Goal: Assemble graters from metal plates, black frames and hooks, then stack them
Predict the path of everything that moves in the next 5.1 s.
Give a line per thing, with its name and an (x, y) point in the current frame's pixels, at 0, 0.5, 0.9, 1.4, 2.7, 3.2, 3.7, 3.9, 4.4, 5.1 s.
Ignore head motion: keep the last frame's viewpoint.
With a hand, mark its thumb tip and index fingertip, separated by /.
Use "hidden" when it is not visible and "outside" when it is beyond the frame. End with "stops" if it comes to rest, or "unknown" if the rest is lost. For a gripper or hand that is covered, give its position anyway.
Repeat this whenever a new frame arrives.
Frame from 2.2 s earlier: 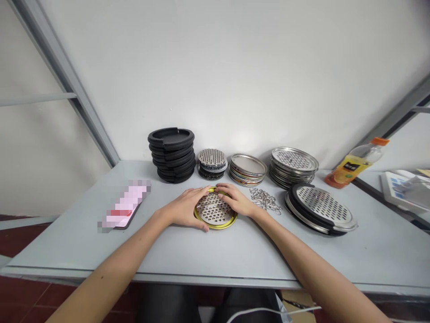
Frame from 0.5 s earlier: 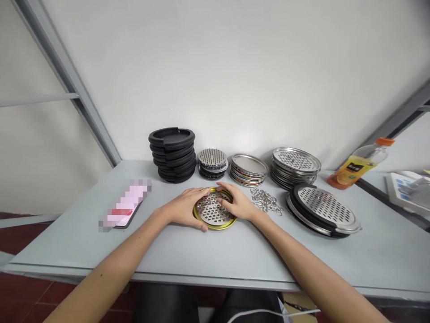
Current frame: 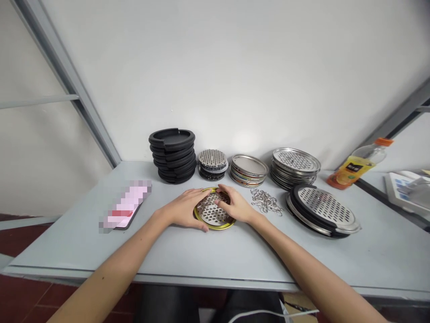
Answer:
right hand: (216, 201)/(217, 185) (212, 205)/(215, 188) (211, 207)/(213, 191) (213, 210)/(212, 195) (215, 202)/(215, 193) (216, 205)/(214, 194) (216, 203)/(213, 195) (217, 204)/(213, 196) (216, 203)/(213, 195) (222, 193)/(218, 188)

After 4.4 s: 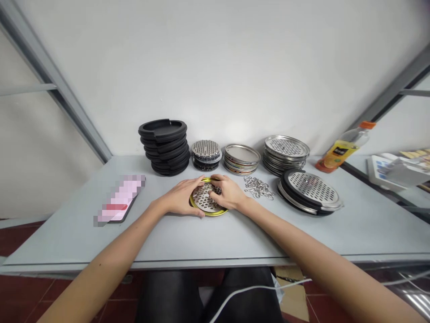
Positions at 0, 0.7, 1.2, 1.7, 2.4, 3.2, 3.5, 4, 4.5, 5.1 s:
gold-rimmed round tin base with perforated insert: (209, 197) (209, 195) (208, 191) (207, 189) (207, 189) (207, 190) (206, 190) (205, 188) stops
left hand: (203, 219)/(206, 176) (203, 217)/(208, 178) (200, 211)/(202, 177) (199, 208)/(201, 176) (201, 203)/(202, 179) (202, 207)/(203, 180) (202, 207)/(202, 182) (199, 204)/(199, 178) (199, 194)/(198, 176) (199, 195)/(199, 179)
right hand: (210, 192)/(207, 185) (215, 182)/(212, 178) (222, 179)/(218, 181) (222, 180)/(216, 180) (220, 183)/(216, 183) (219, 183)/(217, 185) (219, 183)/(217, 185) (221, 180)/(219, 179) (220, 182)/(217, 178) (277, 157)/(281, 146)

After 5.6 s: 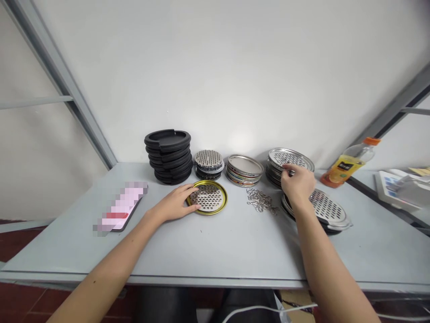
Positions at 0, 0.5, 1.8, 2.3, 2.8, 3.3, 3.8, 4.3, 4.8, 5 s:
round perforated steel grater plate: (292, 160) (292, 160) (289, 159) (290, 158) (292, 153) (236, 157) (212, 186) (214, 186) (214, 191) (211, 193)
left hand: (199, 206)/(199, 189) (199, 207)/(200, 191) (199, 206)/(199, 191) (199, 206)/(200, 192) (199, 206)/(200, 192) (199, 207)/(199, 189) (200, 206)/(200, 184) (202, 209)/(190, 167) (202, 214)/(194, 170) (201, 213)/(194, 171)
right hand: (285, 170)/(283, 166) (291, 168)/(288, 164) (290, 166)/(286, 163) (291, 165)/(285, 163) (293, 163)/(288, 160) (255, 169)/(254, 164) (235, 177)/(229, 174) (235, 176)/(230, 174) (232, 179)/(227, 174) (224, 185)/(223, 180)

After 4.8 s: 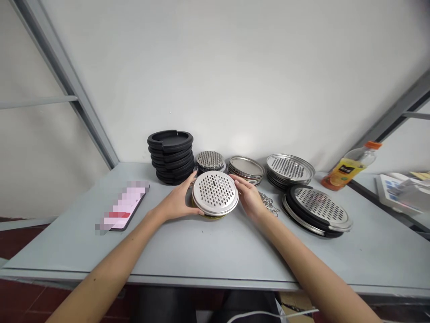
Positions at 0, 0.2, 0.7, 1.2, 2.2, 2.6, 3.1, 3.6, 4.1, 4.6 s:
round perforated steel grater plate: (216, 192) (213, 194) (211, 198) stops
left hand: (204, 215)/(196, 171) (202, 214)/(196, 172) (201, 217)/(194, 173) (200, 221)/(197, 176) (201, 220)/(199, 181) (202, 220)/(202, 181) (202, 219)/(203, 184) (201, 219)/(203, 186) stops
right hand: (233, 180)/(229, 175) (226, 186)/(224, 181) (216, 202)/(220, 187) (217, 221)/(219, 181) (217, 221)/(219, 185) stops

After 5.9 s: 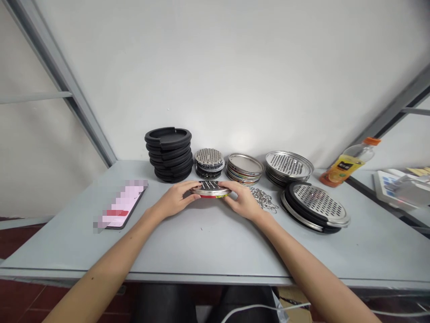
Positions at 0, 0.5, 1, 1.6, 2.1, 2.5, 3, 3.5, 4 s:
gold-rimmed round tin base with perforated insert: (210, 195) (212, 195) (214, 181) (212, 190) (212, 180) (212, 175) (210, 193) (211, 184) (211, 177)
round perforated steel grater plate: (210, 187) (212, 188) (214, 169) (213, 183) (212, 169) (213, 159) (210, 186) (211, 174) (212, 167)
left hand: (200, 196)/(203, 184) (195, 194)/(202, 185) (198, 185)/(201, 183) (199, 192)/(201, 172) (193, 182)/(195, 177) (196, 182)/(199, 181) (201, 197)/(205, 179) (197, 187)/(200, 181) (191, 180)/(197, 172)
right hand: (223, 196)/(217, 184) (221, 197)/(226, 170) (221, 191)/(219, 184) (230, 191)/(221, 181) (222, 189)/(224, 174) (223, 186)/(218, 184) (224, 193)/(217, 185) (221, 192)/(219, 184) (227, 185)/(223, 179)

